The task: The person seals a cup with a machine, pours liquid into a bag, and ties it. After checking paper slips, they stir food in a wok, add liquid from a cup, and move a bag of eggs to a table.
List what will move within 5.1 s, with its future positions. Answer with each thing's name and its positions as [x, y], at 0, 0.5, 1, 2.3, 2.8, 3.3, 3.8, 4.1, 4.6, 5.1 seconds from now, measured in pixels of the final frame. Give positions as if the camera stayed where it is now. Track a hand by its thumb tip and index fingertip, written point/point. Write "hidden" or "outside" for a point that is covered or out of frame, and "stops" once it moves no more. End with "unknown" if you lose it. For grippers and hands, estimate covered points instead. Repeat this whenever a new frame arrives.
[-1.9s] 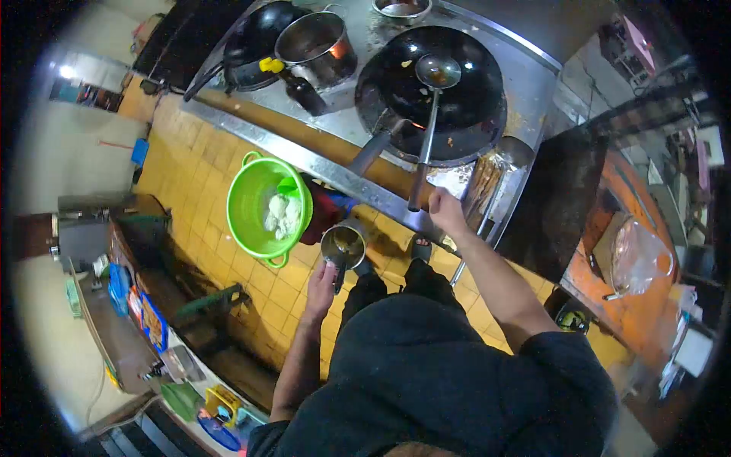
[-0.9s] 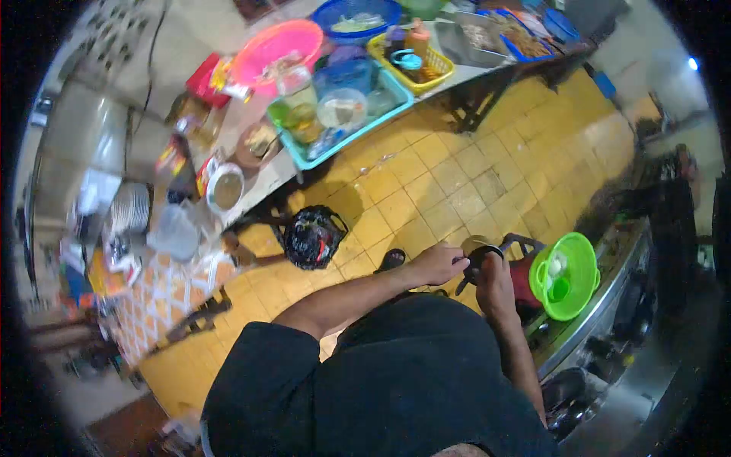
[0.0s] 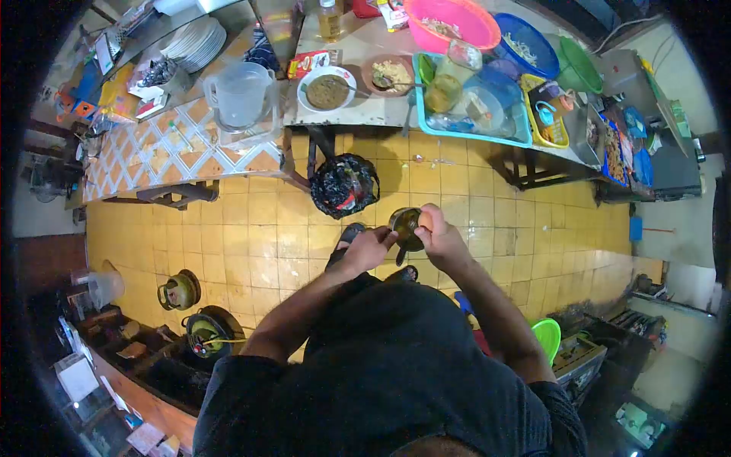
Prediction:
steel mug: [407, 226] [339, 211] [468, 250] outside outside outside outside outside [505, 450] [511, 425]
black-handled utensil: [401, 254] [348, 234] [469, 275] outside outside outside outside outside [506, 443] [515, 416]
brown egg: [425, 219] [349, 171] hidden hidden hidden hidden hidden hidden hidden hidden
left hand: [395, 231]/[387, 234] [348, 215]/[342, 223] [451, 250]/[439, 248] outside outside outside outside outside [510, 438]/[510, 435] [513, 418]/[516, 412]
right hand: [419, 226]/[426, 206] [356, 184]/[355, 167] [464, 280]/[466, 281] outside outside outside outside outside outside outside

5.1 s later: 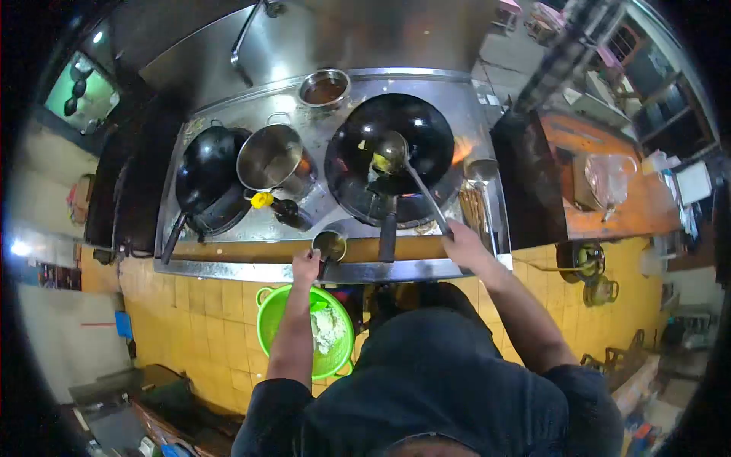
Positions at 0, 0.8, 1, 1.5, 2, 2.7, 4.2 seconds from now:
left hand: [319, 248]/[314, 254] [516, 273]/[522, 264] [543, 322]/[538, 322] [512, 368]/[501, 367] [489, 403]/[483, 393] [458, 386]/[448, 383] [379, 389]/[383, 392]
right hand: [447, 235]/[448, 221] [535, 330]/[535, 326] [522, 394]/[525, 393] outside outside outside [411, 145]/[410, 138]

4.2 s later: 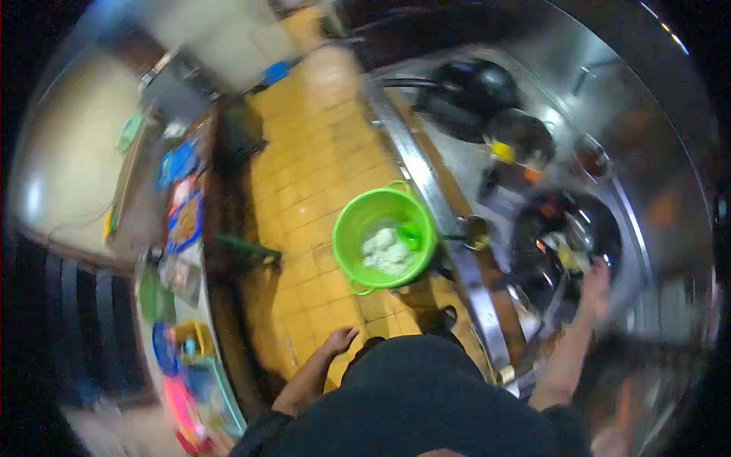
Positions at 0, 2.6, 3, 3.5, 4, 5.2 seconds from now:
small blue colander of noodles: hidden [185, 160] [185, 160] [185, 160] [168, 173] [166, 191]
left hand: [358, 327]/[353, 331] [242, 340]/[248, 342] [213, 250]/[217, 250] [188, 199]/[191, 197] [179, 205]/[182, 207] [185, 177]/[180, 182]
right hand: [588, 262]/[592, 258] [318, 282]/[321, 288] [267, 191]/[269, 194] [190, 157]/[196, 159] [172, 165]/[173, 168] [174, 181]/[175, 183]

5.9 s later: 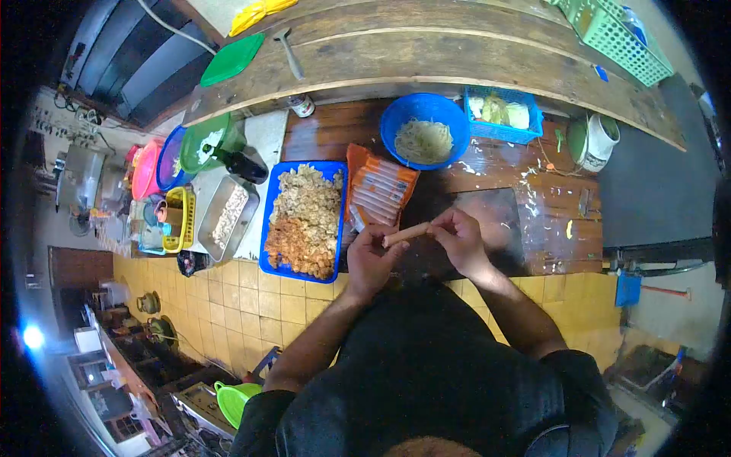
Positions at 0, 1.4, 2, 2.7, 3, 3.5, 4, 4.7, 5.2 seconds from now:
sausage stick: [405, 234] [284, 314] [271, 364] [245, 387] [218, 404] [182, 380] [176, 385] [187, 417] [197, 404]
left hand: [405, 241]/[395, 227] [262, 306]/[262, 305] [267, 364]/[270, 361] [245, 391]/[248, 390] [214, 406]/[215, 398] [180, 380]/[184, 378] [173, 384]/[177, 382] [183, 414]/[186, 413] [196, 404]/[198, 404]
right hand: [433, 226]/[436, 223] [303, 319]/[302, 316] [268, 360]/[268, 357] [243, 380]/[241, 380] [214, 395]/[211, 397] [183, 346]/[183, 347] [150, 280]/[151, 280] [150, 345]/[151, 344] [181, 436]/[183, 439]

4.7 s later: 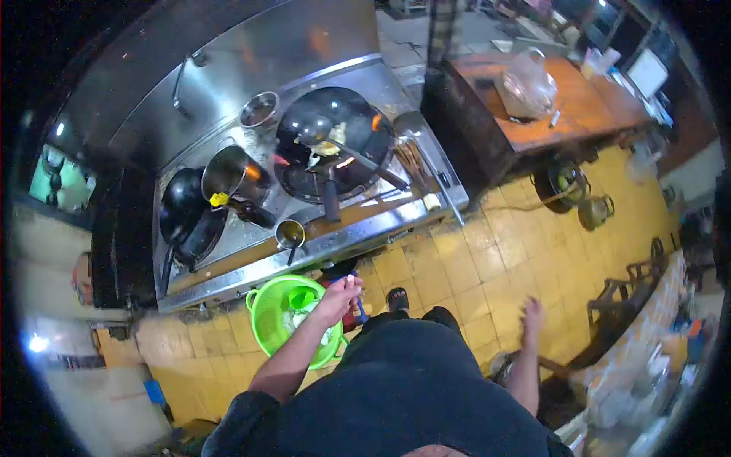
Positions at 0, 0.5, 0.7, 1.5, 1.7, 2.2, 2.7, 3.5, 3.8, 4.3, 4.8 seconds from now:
long metal ladle: [348, 151] [341, 133] [348, 147] [346, 136] [345, 139] [370, 145] hidden hidden hidden hidden hidden
sausage stick: [349, 282] [329, 347] [329, 352] [329, 349] [325, 347] [376, 385] [378, 432] hidden hidden [181, 441] [103, 390]
left hand: [358, 285]/[360, 282] [334, 340]/[333, 338] [332, 343]/[332, 340] [333, 342]/[332, 341] [330, 340]/[330, 339] [376, 376]/[379, 374] [372, 434]/[376, 426] outside [287, 456]/[285, 455] [180, 439]/[180, 439] [103, 392]/[104, 392]
right hand: [528, 302]/[529, 298] [377, 156]/[373, 148] [393, 168]/[384, 153] [383, 160]/[373, 144] [395, 160]/[380, 141] [408, 152]/[397, 138] [364, 178]/[370, 179] [208, 400]/[206, 397] [153, 423]/[153, 421] [186, 345]/[189, 344] [127, 344]/[128, 342]

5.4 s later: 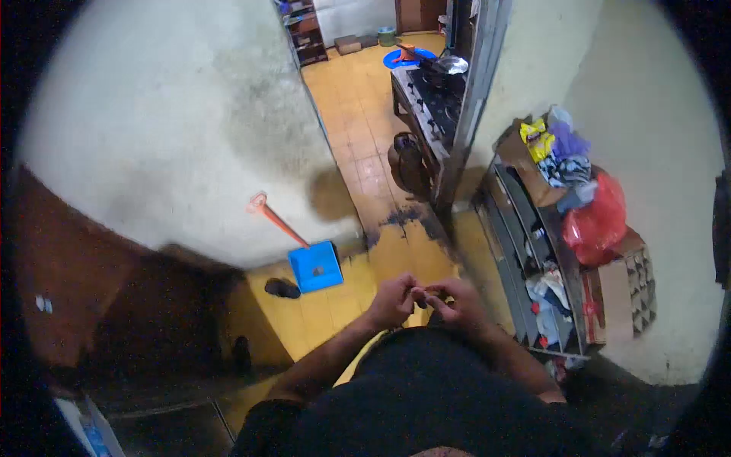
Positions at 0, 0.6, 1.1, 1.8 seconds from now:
sausage stick: [420, 292] [363, 80] [403, 112] [310, 35]
left hand: [419, 285]/[416, 290] [346, 212]/[347, 220] [324, 168]/[324, 174] [297, 69]/[296, 71]
right hand: [427, 296]/[425, 288] [368, 75]/[368, 75] [402, 106]/[407, 107] [311, 32]/[313, 33]

